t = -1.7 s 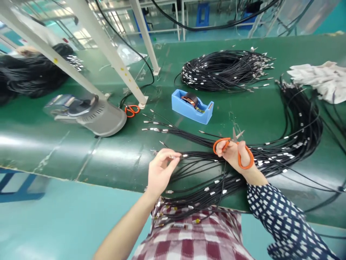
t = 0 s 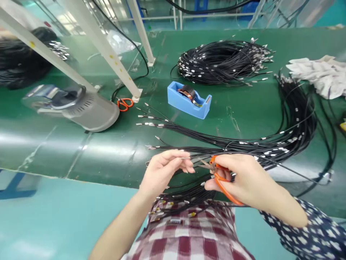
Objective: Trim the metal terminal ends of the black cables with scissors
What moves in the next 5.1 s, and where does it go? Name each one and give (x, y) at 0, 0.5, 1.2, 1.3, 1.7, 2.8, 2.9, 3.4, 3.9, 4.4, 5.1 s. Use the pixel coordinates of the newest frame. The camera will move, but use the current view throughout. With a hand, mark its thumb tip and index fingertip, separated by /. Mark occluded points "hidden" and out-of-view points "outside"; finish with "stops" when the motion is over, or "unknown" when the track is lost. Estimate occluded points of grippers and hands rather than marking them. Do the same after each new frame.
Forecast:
orange-handled scissors: (215, 170) (213, 163) (211, 166) (211, 166) (210, 167) (213, 162) (214, 159) (205, 165) (212, 166) (208, 165) (208, 169)
black cable with metal terminal: (188, 159) (182, 160) (184, 165) (185, 165) (185, 165) stops
left hand: (184, 157)/(188, 156) (185, 156)/(183, 158) (186, 162)/(185, 162) (186, 163)/(184, 163) (186, 162)/(184, 162) (186, 163)/(185, 165) (186, 164)/(184, 165) (187, 164)/(188, 164) (187, 164)/(189, 166) (188, 166)/(190, 165) (187, 164)/(187, 166)
right hand: (204, 185)/(221, 181) (202, 170)/(224, 166) (202, 176)/(221, 170) (203, 177)/(224, 172) (202, 178)/(225, 171) (201, 175)/(216, 175) (200, 170)/(208, 169) (204, 167)/(209, 171) (207, 175)/(223, 169) (199, 178)/(211, 176) (206, 172)/(220, 172)

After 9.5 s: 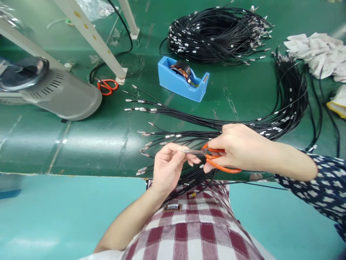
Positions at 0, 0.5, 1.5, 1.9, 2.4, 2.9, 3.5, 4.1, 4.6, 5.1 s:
orange-handled scissors: (209, 155) (210, 153) (210, 147) (208, 151) (208, 152) (208, 153) (208, 152) (208, 156) stops
left hand: (187, 151)/(187, 153) (188, 151)/(189, 152) (183, 145)/(184, 152) (183, 144)/(185, 150) (184, 147)/(186, 148) stops
right hand: (209, 156)/(226, 157) (207, 157)/(226, 156) (202, 157)/(223, 149) (202, 160)/(220, 155) (203, 160)/(220, 156) (204, 157)/(222, 156) (204, 159)/(225, 157) (202, 163)/(223, 159) (201, 165)/(227, 159) (200, 170)/(226, 158)

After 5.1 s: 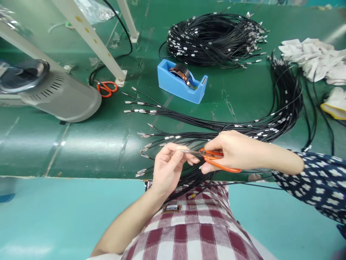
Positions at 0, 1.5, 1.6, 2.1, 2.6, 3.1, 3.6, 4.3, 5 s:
orange-handled scissors: (208, 156) (205, 136) (204, 137) (211, 125) (209, 127) (215, 122) (208, 115) (221, 141) (225, 152)
black cable with metal terminal: (186, 151) (193, 145) (191, 146) hidden hidden hidden hidden hidden hidden
black cable with metal terminal: hidden hidden hidden (151, 114) (142, 113) (196, 137) (192, 134) (200, 150) (203, 155)
left hand: (183, 150)/(186, 151) (188, 142)/(191, 142) (189, 144)/(190, 145) (145, 114)/(150, 115) (141, 105)/(139, 105) (191, 134)/(193, 135) (191, 133)/(192, 134) (195, 145)/(198, 146) (196, 151)/(201, 153)
right hand: (199, 170)/(224, 158) (195, 150)/(201, 148) (195, 151)/(200, 147) (198, 131)/(203, 131) (197, 136)/(203, 135) (199, 133)/(204, 130) (192, 127)/(201, 125) (213, 151)/(232, 145) (221, 153)/(239, 153)

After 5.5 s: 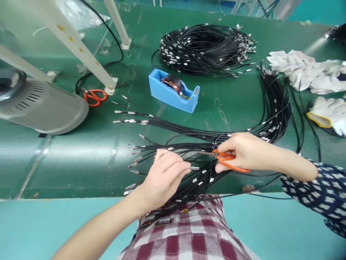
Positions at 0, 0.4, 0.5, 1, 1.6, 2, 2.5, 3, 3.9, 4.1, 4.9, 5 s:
orange-handled scissors: (221, 157) (209, 152) (207, 149) (205, 147) (188, 134) (170, 131) (168, 128) (164, 131) (155, 142) stops
black cable with metal terminal: (194, 168) (181, 168) (181, 176) (157, 195) stops
black cable with metal terminal: hidden hidden hidden (143, 122) (136, 135) (137, 138) (135, 136) (137, 138) (132, 140) (132, 141) (131, 142) (129, 142)
left hand: (186, 169)/(191, 168) (176, 171)/(182, 169) (179, 178)/(182, 179) (142, 124)/(141, 124) (134, 134)/(130, 133) (130, 135)/(134, 133) (125, 133)/(131, 132) (131, 137)/(131, 137) (126, 138)/(131, 140) (127, 139)/(130, 140) (127, 142)/(130, 142) (125, 142)/(128, 141)
right hand: (213, 167)/(233, 161) (200, 161)/(217, 156) (199, 159)/(215, 154) (196, 155)/(213, 152) (177, 142)/(184, 139) (155, 143)/(162, 139) (153, 141)/(161, 136) (150, 140)/(162, 137) (145, 147)/(168, 143) (148, 148)/(170, 145) (151, 151)/(172, 145) (147, 151)/(171, 145)

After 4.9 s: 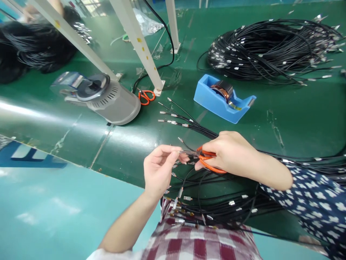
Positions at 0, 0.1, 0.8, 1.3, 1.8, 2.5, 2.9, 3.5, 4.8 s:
left hand: (179, 151)/(180, 150) (179, 151)/(179, 150) (180, 153)/(179, 150) (178, 153)/(181, 152) (179, 155)/(181, 152) (180, 154)/(181, 153) (183, 157)/(183, 154) (181, 156)/(182, 153) (180, 156)/(180, 153)
right hand: (195, 162)/(217, 161) (193, 163)/(217, 161) (195, 161)/(214, 159) (200, 155)/(217, 157) (199, 159)/(215, 157) (202, 155)/(218, 158) (201, 159)/(218, 158) (201, 159)/(217, 155) (201, 157)/(220, 155)

